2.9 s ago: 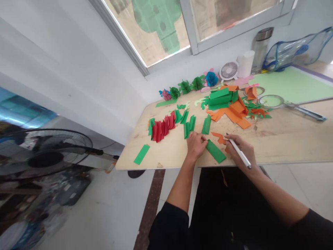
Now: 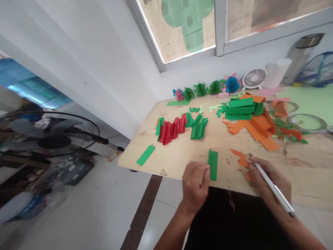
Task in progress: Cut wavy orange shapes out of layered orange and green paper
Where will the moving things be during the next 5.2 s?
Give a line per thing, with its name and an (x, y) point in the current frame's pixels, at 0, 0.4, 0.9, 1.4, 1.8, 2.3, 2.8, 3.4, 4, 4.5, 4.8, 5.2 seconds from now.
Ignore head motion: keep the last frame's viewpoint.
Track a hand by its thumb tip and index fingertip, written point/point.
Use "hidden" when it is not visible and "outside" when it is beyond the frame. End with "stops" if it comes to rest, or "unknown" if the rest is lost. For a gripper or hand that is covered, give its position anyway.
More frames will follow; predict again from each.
white pen: (273, 186) (271, 185) (244, 179) (242, 183) (238, 184) stops
wavy orange paper template: (241, 159) (240, 159) (222, 164) (221, 164) (221, 162) (220, 160) stops
folded green paper strip: (213, 165) (222, 164) stops
left hand: (206, 171)/(211, 169) (219, 176)/(222, 172) (221, 175)/(223, 170) (221, 174)/(222, 170) (219, 170)/(221, 167) (218, 165)/(220, 162) (217, 164)/(219, 161) (216, 164)/(218, 158) stops
right hand: (250, 165)/(250, 160) (248, 164)/(249, 159) (229, 165)/(227, 160) (232, 174)/(226, 164) (228, 175)/(223, 165) stops

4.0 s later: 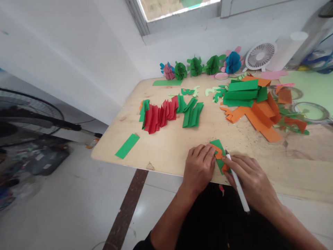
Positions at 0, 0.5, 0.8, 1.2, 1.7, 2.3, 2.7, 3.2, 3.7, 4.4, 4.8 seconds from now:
left hand: (214, 158)/(217, 149) (214, 158)/(215, 149) (214, 157)/(215, 148) (214, 157)/(214, 148) (215, 158)/(215, 153) (215, 159)/(216, 153) (215, 159)/(216, 152) (215, 159)/(215, 153) (214, 161)/(216, 156) (213, 165)/(216, 160) (212, 165)/(215, 160)

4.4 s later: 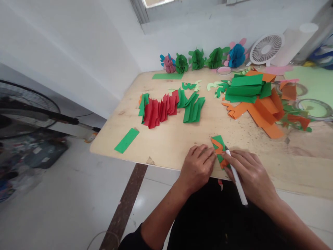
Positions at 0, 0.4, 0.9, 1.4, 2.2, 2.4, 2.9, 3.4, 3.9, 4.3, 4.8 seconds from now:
white pen: (236, 177) (236, 177) (237, 178) (237, 178) (249, 176) (262, 175) (270, 163) (241, 139) (237, 138) (235, 139) (236, 142)
left hand: (213, 161)/(217, 156) (212, 161)/(216, 156) (212, 161)/(216, 157) (214, 162)/(216, 157) (224, 162)/(218, 157) stops
right hand: (228, 167)/(221, 155) (228, 167)/(221, 156) (228, 168)/(222, 156) (228, 168)/(222, 156) (236, 163)/(230, 153) (243, 159)/(238, 151) (249, 146)/(235, 148) (219, 137)/(219, 138) (215, 137)/(217, 139) (215, 138)/(215, 139) (216, 140)/(217, 141)

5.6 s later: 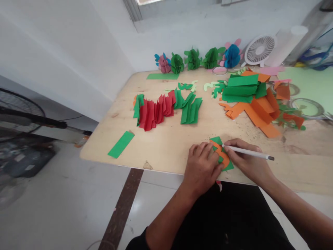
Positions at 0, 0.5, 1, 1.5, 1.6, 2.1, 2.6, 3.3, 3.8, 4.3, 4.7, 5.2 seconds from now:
white pen: (247, 151) (248, 153) (251, 157) (252, 160) (252, 161) (250, 152) (255, 158) (261, 166) (264, 172) (265, 176) (266, 177) (267, 182)
right hand: (225, 148)/(225, 148) (227, 149)/(226, 149) (229, 151)/(228, 151) (229, 154)/(228, 155) (228, 155)/(227, 155) (227, 151)/(227, 153) (231, 155)/(229, 155) (236, 159)/(234, 160) (237, 163)/(235, 164) (238, 166)/(237, 166) (239, 168)/(237, 167) (235, 172)/(233, 173)

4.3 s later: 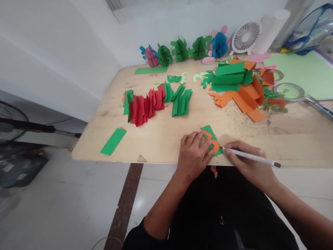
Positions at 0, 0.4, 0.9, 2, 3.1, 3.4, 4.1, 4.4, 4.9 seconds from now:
white pen: (250, 156) (251, 157) (251, 161) (246, 165) (253, 155) (254, 156) (252, 159) stops
right hand: (227, 150)/(225, 150) (227, 151)/(226, 151) (224, 156)/(222, 157) (223, 156)/(219, 159) (228, 148)/(226, 149) (228, 149)/(226, 148) (227, 152)/(226, 153) (225, 154)/(224, 157) (226, 153)/(226, 155)

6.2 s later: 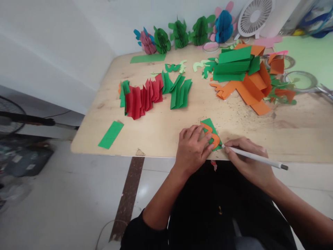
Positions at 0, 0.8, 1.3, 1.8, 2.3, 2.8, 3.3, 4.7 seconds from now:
white pen: (253, 156) (256, 156) (253, 158) (257, 157) (241, 165) stops
left hand: (214, 145)/(212, 135) (213, 145)/(211, 135) (214, 145)/(212, 136) (213, 145)/(212, 136) (214, 145)/(211, 135) (212, 146)/(209, 134) (207, 150)/(209, 138) (203, 167)/(212, 146)
right hand: (227, 147)/(226, 149) (227, 147)/(227, 149) (227, 148)/(226, 150) (227, 149)/(226, 149) (225, 150)/(217, 143) stops

